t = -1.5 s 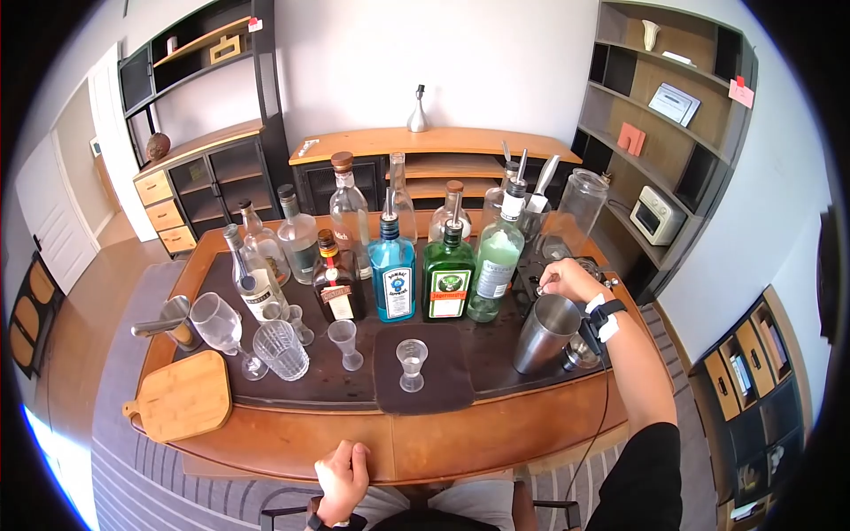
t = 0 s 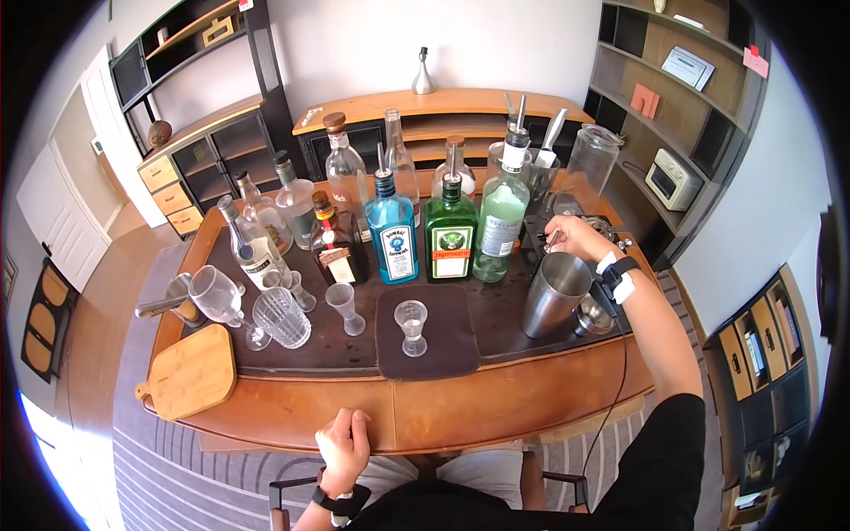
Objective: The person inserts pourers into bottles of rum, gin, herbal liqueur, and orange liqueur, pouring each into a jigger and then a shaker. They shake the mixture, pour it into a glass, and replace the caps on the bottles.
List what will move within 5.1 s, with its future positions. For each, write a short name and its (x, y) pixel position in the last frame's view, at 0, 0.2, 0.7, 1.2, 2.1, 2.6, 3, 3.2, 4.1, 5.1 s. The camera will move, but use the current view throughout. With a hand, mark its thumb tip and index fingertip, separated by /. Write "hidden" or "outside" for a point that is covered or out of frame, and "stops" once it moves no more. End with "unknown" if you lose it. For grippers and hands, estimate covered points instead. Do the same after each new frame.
metal pourer with black stopper: (549, 247) (548, 249) (556, 240) (542, 125) (312, 183) (315, 188) (316, 193) (318, 193) (317, 192) (274, 147)
brown square Cointreau bottle: (336, 247) (336, 247) (336, 247) (336, 247) (336, 247) (336, 247) (336, 247) (336, 247) (335, 248) (402, 273)
right hand: (546, 243)/(547, 235) (553, 246)/(554, 242) (553, 224)/(556, 223) (537, 122)/(533, 120) (313, 174)/(318, 172) (314, 181)/(318, 177) (316, 191)/(321, 187) (318, 191)/(323, 187) (470, 447)/(460, 435) (447, 365)/(442, 282)

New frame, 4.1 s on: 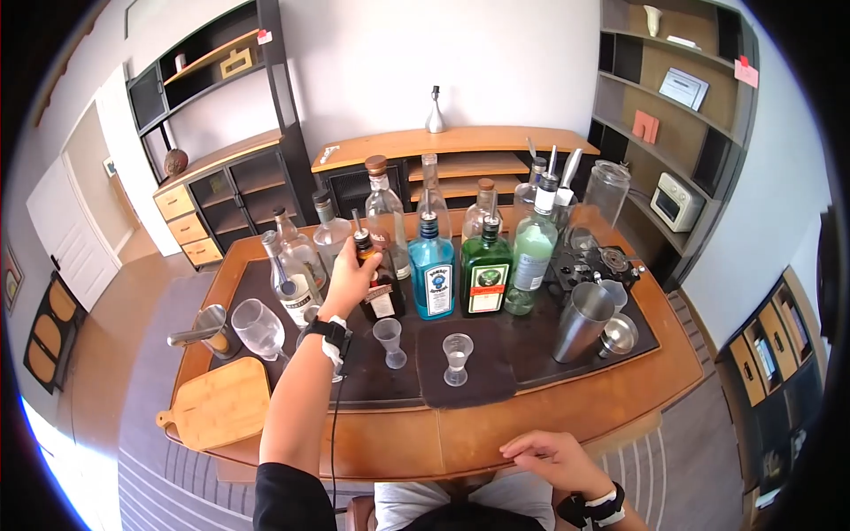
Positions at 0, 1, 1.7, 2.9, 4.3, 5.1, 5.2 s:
metal pourer with black stopper: (360, 231) (366, 191) (521, 268) (524, 358) stops
brown square Cointreau bottle: (380, 285) (479, 305) (568, 360) (586, 391) (599, 385) (608, 379) (608, 378)
left hand: (378, 255)/(367, 247) (436, 227)/(428, 213) (564, 328)/(549, 305) (466, 374)/(462, 350) stops
right hand: (519, 461)/(509, 451) (517, 381)/(498, 314) (595, 388)/(565, 345) (610, 401)/(598, 376) (619, 394)/(613, 368) (627, 391)/(624, 363) (629, 391)/(625, 363)

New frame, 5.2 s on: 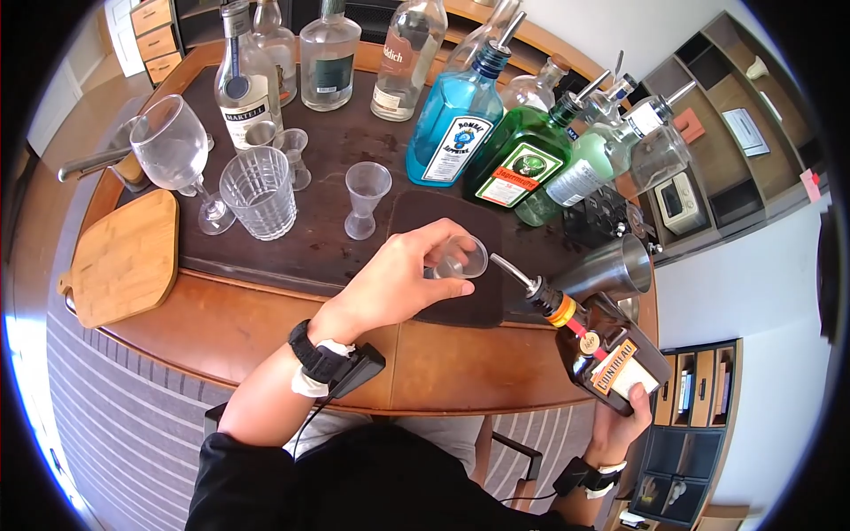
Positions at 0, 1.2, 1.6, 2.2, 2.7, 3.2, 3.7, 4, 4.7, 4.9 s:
brown square Cointreau bottle: (610, 354) (614, 347) (617, 344) (616, 344) (615, 343) (606, 343) (596, 343) (607, 343) stops

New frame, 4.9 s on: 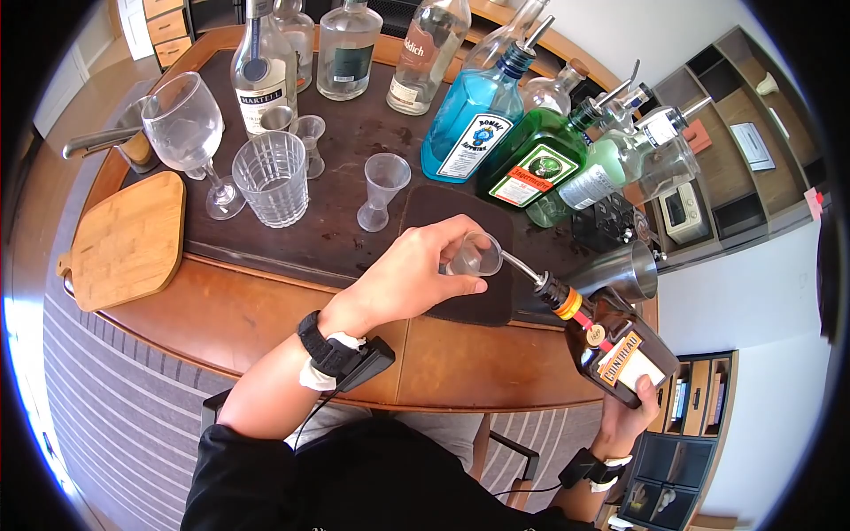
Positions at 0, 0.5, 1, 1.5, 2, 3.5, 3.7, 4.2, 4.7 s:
metal pourer with black stopper: (534, 276) (533, 276) (532, 276) (528, 272) (524, 269) hidden outside outside (451, 23)
brown square Cointreau bottle: (616, 346) (616, 345) (616, 345) (605, 344) (594, 343) outside (400, 19) (401, 76) (406, 100)

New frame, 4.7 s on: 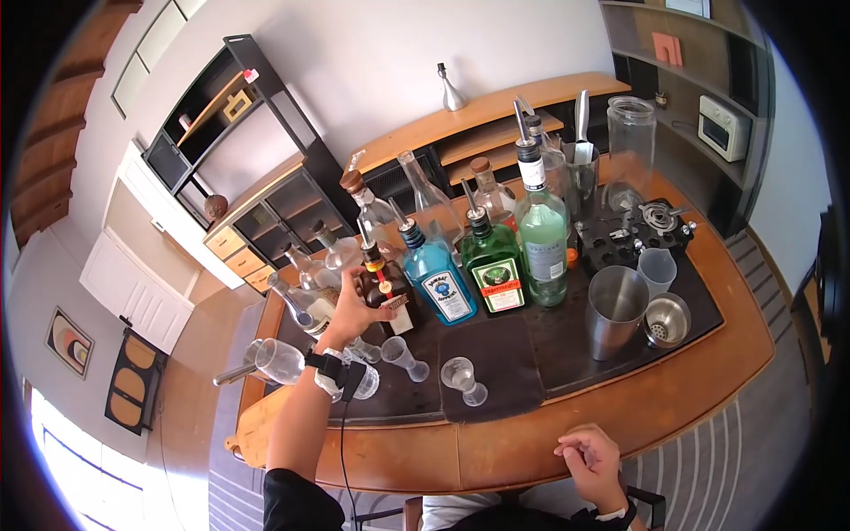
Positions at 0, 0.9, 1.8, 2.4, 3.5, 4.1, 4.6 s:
metal pourer with black stopper: (367, 240) (344, 255) stops
left hand: (397, 314)/(369, 268) (330, 356)/(315, 342) (358, 375)/(348, 375) (366, 375)/(359, 374) (361, 372)/(353, 373) (365, 375)/(359, 375) (368, 377)/(361, 373)
right hand: (567, 449)/(564, 441) (394, 363)/(374, 347) (353, 184)/(354, 181) (413, 170)/(413, 166) (404, 134)/(401, 132) (423, 160)/(416, 161) (356, 157)/(350, 145)

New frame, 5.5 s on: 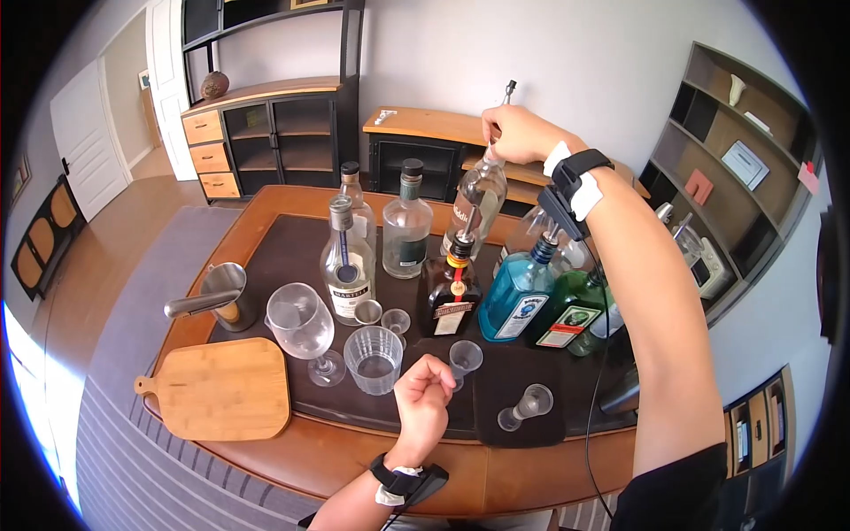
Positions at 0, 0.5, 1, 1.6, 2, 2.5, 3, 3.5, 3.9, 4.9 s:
clear Glenfiddich bottle with copper label: (478, 199) (531, 123) (603, 263) (639, 428) (628, 437) (638, 438) (617, 441) (639, 431) (647, 430) (645, 427)
round copper-brown bottle cap: (495, 134) (580, 28) (674, 170) (705, 421) (692, 413) (697, 427) (701, 441) (710, 434) (718, 428) hidden
right hand: (491, 158)/(493, 143) (576, 58)/(575, 45) unknown

